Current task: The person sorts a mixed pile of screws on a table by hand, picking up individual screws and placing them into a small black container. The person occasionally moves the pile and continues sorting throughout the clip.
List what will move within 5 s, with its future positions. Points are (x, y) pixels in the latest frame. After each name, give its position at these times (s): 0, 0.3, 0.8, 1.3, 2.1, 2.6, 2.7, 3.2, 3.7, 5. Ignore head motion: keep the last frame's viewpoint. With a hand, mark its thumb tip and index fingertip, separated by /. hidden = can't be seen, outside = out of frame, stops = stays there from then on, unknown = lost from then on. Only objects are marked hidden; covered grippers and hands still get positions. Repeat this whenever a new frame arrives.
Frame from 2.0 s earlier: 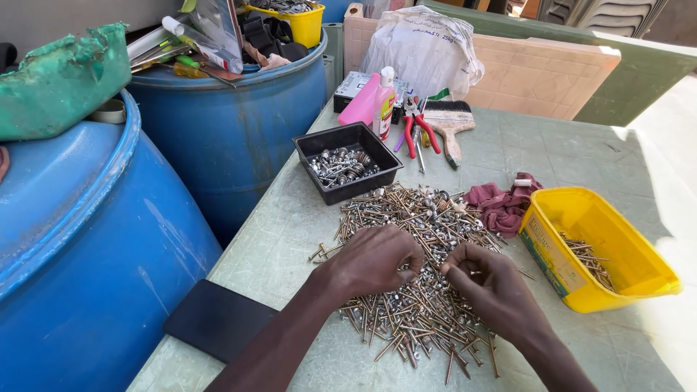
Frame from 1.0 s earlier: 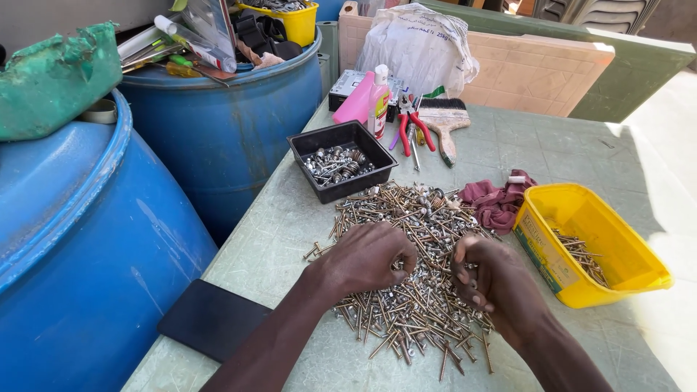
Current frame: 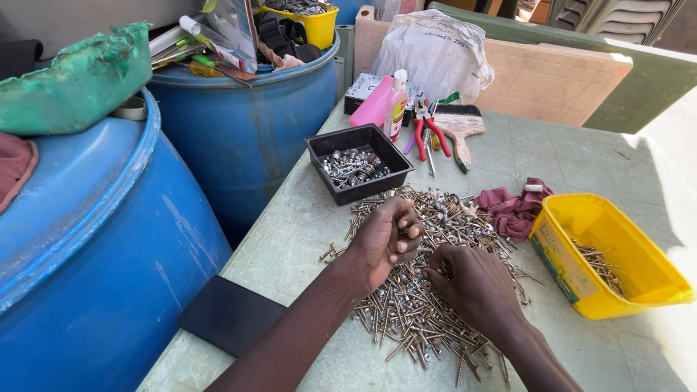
handful of small silver nuts and screws: (401, 232) (408, 223) (410, 254) (413, 260) (403, 234) (415, 252) (413, 259) (412, 260) (396, 222) (409, 261)
handful of small silver nuts and screws: (474, 265) (469, 260) (479, 265) (491, 270) (487, 267) (485, 266) (489, 260) hidden hidden (480, 277)
left hand: (412, 209)/(404, 222) (432, 224)/(425, 237) (418, 263)/(427, 267) (421, 270)/(428, 274) (416, 224)/(417, 224) (425, 263)/(432, 266) (420, 269)/(432, 271) (420, 266)/(428, 271) (407, 209)/(410, 218) (417, 272)/(428, 276)
right hand: (428, 272)/(434, 277) (439, 264)/(445, 271) (429, 283)/(425, 273) (474, 238)/(475, 260) (419, 275)/(416, 272) (467, 250)/(467, 258) (483, 244)/(478, 257) (439, 275)/(427, 274) (436, 273)/(434, 279) (459, 247)/(461, 275)

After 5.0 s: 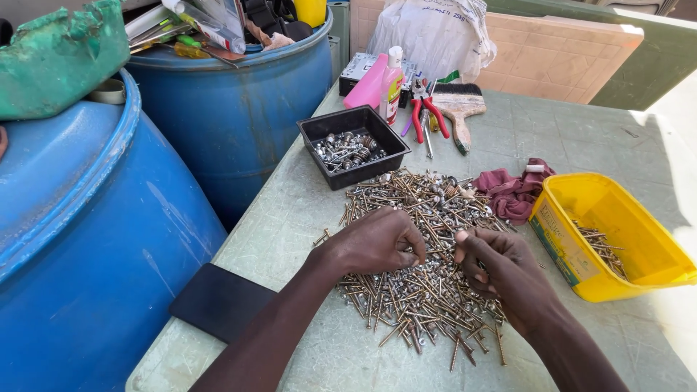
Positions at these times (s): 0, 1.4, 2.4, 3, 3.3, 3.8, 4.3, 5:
handful of small silver nuts and screws: (406, 249) (391, 217) (385, 238) (382, 244) (384, 231) (364, 222) (377, 228) (383, 232)
left hand: (414, 260)/(426, 264) (411, 226)/(411, 233) (400, 247)/(407, 245) (388, 255)/(402, 256) (397, 250)/(397, 250) (376, 193)/(378, 205) (395, 239)/(395, 239) (397, 234)/(396, 236)
right hand: (458, 234)/(459, 263) (418, 270)/(417, 275) (403, 274)/(401, 258) (409, 267)/(407, 271) (449, 235)/(440, 258) (400, 268)/(396, 268) (476, 231)/(466, 243) (433, 265)/(419, 268)

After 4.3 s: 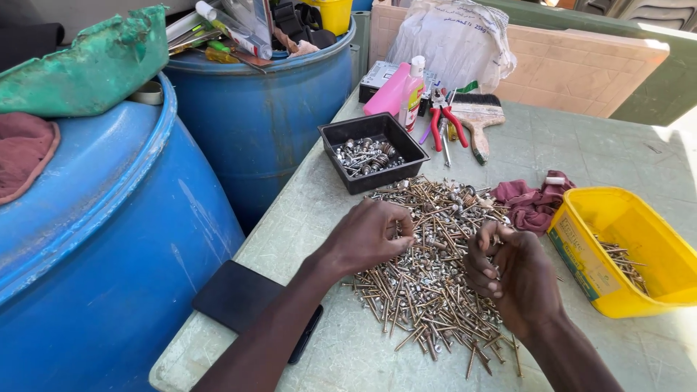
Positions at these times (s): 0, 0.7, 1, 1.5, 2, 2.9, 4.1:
handful of small silver nuts and screws: (394, 231) (400, 235) (401, 240) (401, 250) hidden hidden (412, 229)
handful of small silver nuts and screws: (493, 259) hidden hidden hidden hidden hidden (480, 275)
left hand: (412, 242)/(412, 242) (414, 238)/(413, 239) (424, 249)/(440, 239) (412, 250)/(416, 255) (414, 247)/(417, 249) (414, 242)/(413, 251) (416, 213)/(422, 223)
right hand: (495, 237)/(485, 248) (450, 269)/(435, 272) (458, 271)/(438, 262) (431, 259)/(423, 245) (476, 239)/(470, 232) (436, 261)/(430, 254) (483, 220)/(452, 263)

